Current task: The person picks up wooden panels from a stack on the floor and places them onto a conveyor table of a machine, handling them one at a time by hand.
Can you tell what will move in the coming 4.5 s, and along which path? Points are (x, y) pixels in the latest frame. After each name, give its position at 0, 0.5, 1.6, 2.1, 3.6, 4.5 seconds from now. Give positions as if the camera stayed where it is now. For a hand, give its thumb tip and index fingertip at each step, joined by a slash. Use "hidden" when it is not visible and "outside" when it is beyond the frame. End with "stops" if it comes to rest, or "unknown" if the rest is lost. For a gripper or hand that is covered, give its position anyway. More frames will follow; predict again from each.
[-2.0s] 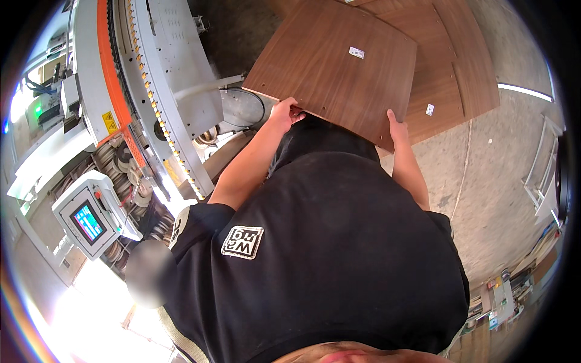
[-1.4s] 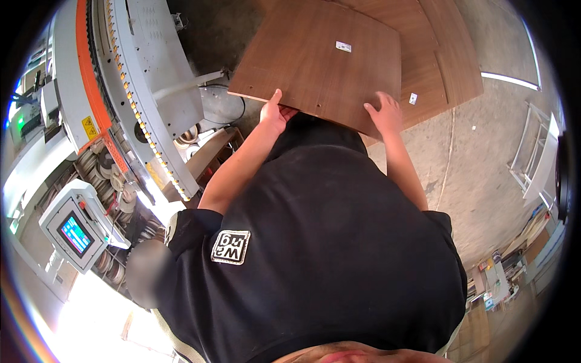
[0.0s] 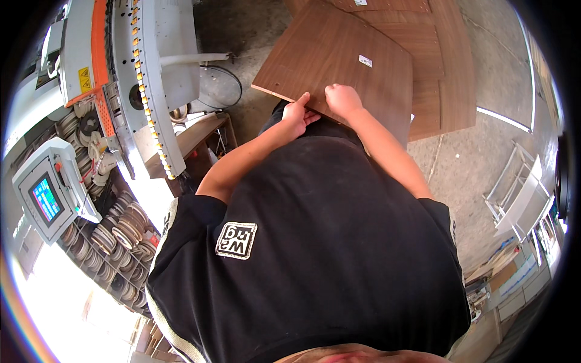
wide brown wooden panel: (343, 66) (343, 65) (343, 65) (343, 66) (309, 80) (193, 127)
left hand: (307, 94)/(312, 100) (307, 94)/(312, 99) (308, 94)/(312, 99) (307, 95)/(313, 100) (268, 132)/(271, 135) (197, 197)/(201, 198)
right hand: (328, 96)/(331, 96) (323, 100)/(327, 101) (322, 101)/(327, 101) (323, 101)/(326, 101) (383, 135)/(376, 137) (257, 167)/(265, 165)

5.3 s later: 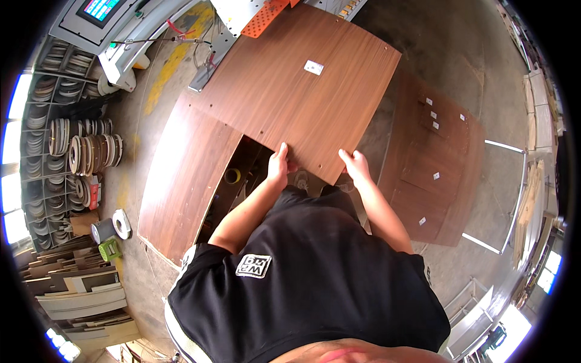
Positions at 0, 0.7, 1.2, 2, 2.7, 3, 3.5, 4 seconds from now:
wide brown wooden panel: (298, 83) outside stops
rectangular brown wooden panel: (433, 172) (433, 172) (433, 172) (431, 169) (420, 149) (424, 150) (378, 156) (321, 136)
left hand: (285, 144)/(289, 154) (336, 155)/(333, 158) (384, 154)/(379, 151) (405, 145)/(390, 128) (386, 145)/(380, 145) (402, 152)/(398, 151) (349, 167)/(345, 154) (256, 194)/(258, 177)
right hand: (341, 152)/(342, 154) (377, 234)/(372, 236) (352, 247)/(347, 247) (330, 243)/(323, 245) (347, 250)/(342, 250) (372, 238)/(367, 238) (421, 192)/(415, 191) (428, 141)/(421, 132)

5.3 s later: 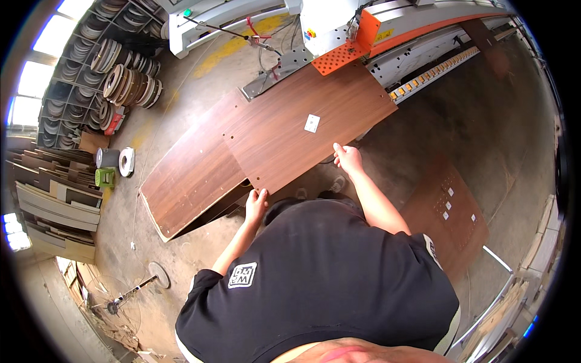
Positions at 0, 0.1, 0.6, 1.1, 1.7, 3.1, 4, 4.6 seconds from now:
rectangular brown wooden panel: (304, 125) (308, 123) (333, 104) (456, 49) stops
rectangular brown wooden panel: (393, 284) (393, 284) (393, 284) (393, 284) (393, 284) (375, 281) (363, 190) (306, 131)
left hand: (265, 189)/(263, 196) (269, 187)/(267, 193) (300, 171)/(293, 167) (272, 199)/(271, 199) (325, 209)/(323, 208) (354, 290)/(352, 284) (283, 214)/(282, 184) (260, 202)/(252, 174)
right hand: (335, 145)/(336, 157) (339, 142)/(339, 154) (368, 131)/(363, 136) (344, 267)/(340, 267) (317, 279)/(313, 280) (347, 289)/(341, 283) (376, 240)/(373, 228) (330, 162)/(332, 161)

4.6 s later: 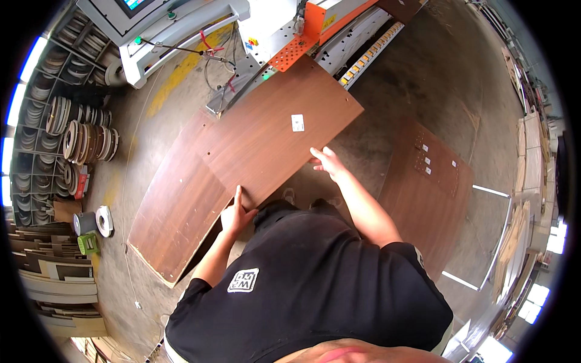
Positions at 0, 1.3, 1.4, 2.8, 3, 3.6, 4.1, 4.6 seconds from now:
rectangular brown wooden panel: (277, 132) (293, 91) (295, 90) (363, 33) (363, 33) (363, 33) hidden hidden
bunch of narrow wooden strips: (439, 164) (439, 164) (439, 164) (439, 164) (439, 164) (438, 160) (417, 162) (411, 166)
left hand: (255, 212)/(239, 187) (321, 126)/(322, 105) (323, 125)/(325, 104) (389, 135)/(385, 134) (414, 138)/(414, 136) (414, 147)/(419, 146) (378, 145)/(380, 135) (375, 156)/(375, 148)
right hand: (311, 151)/(312, 151) (368, 214)/(366, 213) (368, 213)/(365, 213) (388, 201)/(383, 204) (401, 183)/(398, 186) (410, 179)/(408, 187) (375, 178)/(369, 187) (368, 179)/(361, 184)

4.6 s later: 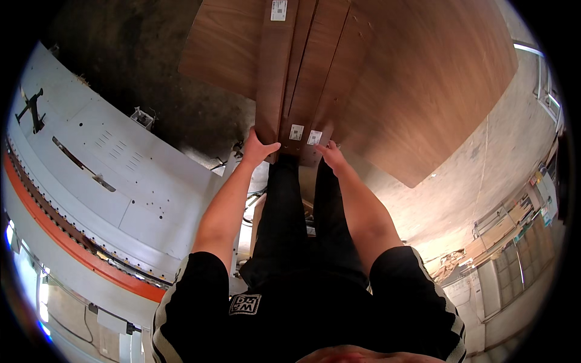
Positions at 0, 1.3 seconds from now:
bunch of narrow wooden strips: (309, 68) (348, 159)
left hand: (277, 145)/(261, 126) (320, 146)/(347, 142)
right hand: (315, 145)/(321, 143) (358, 215)/(378, 191)

